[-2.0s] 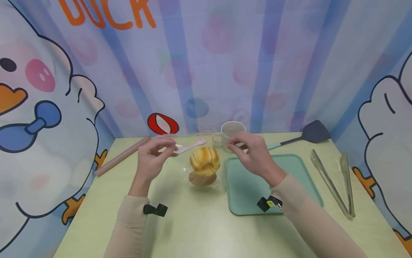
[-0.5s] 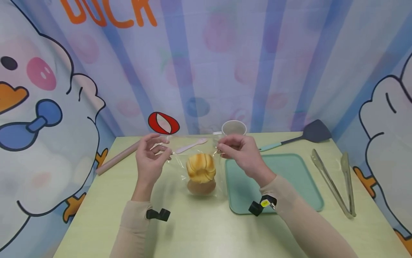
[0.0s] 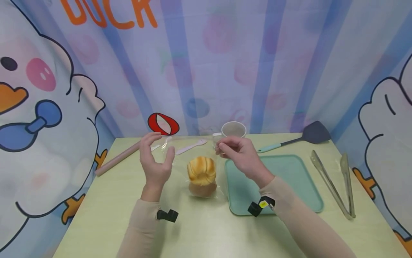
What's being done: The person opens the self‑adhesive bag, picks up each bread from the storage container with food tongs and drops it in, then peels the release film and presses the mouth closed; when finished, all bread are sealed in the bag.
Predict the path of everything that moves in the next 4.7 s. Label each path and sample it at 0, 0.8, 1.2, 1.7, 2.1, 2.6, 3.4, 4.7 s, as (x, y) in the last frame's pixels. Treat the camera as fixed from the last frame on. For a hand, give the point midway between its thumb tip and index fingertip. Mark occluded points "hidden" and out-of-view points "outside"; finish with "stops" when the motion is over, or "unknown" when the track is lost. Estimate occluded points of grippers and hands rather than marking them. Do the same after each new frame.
clear plastic bag with two bread rolls: (200, 168) (204, 173) (205, 173) (209, 173) stops
left hand: (171, 140) (218, 142) (217, 140) (215, 137) stops

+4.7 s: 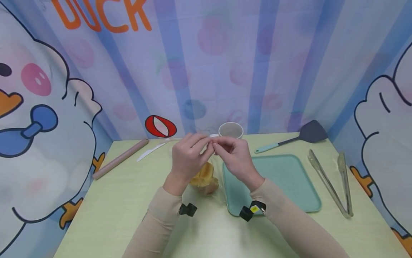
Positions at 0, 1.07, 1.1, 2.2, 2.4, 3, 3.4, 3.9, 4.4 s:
thin clear release film strip: hidden hidden hidden (200, 136) (199, 138) (190, 136) (184, 137) (176, 139) (154, 144)
left hand: (211, 139) (206, 139) (206, 139) (189, 132) (181, 130) (164, 133) (152, 134) (140, 141) (126, 144)
right hand: (210, 142) (209, 142) (209, 142) (219, 138) stops

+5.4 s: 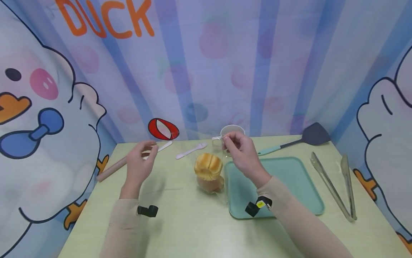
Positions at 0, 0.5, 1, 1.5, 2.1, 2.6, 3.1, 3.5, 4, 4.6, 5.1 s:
clear plastic bag with two bread rolls: (207, 168) (207, 167) (203, 163) (202, 166) (206, 163) (207, 167) (207, 164) (207, 166) (206, 162) (200, 169) (203, 177)
left hand: (161, 144) (182, 143) (177, 143) (177, 142) (177, 142) (173, 145) (176, 143) (179, 145) (180, 146) (185, 144) (192, 150)
right hand: (222, 139) (226, 138) (230, 135) (220, 143) (225, 140) (230, 143) (228, 141) (229, 142) (228, 141) (216, 140) (198, 153)

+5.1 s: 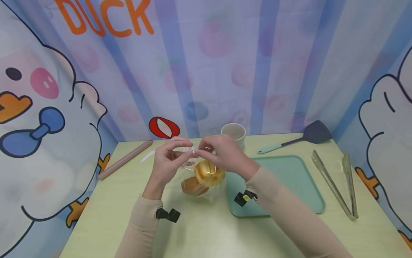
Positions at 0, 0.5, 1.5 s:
left hand: (193, 149) (189, 147) (178, 144)
right hand: (198, 151) (209, 154) (223, 144)

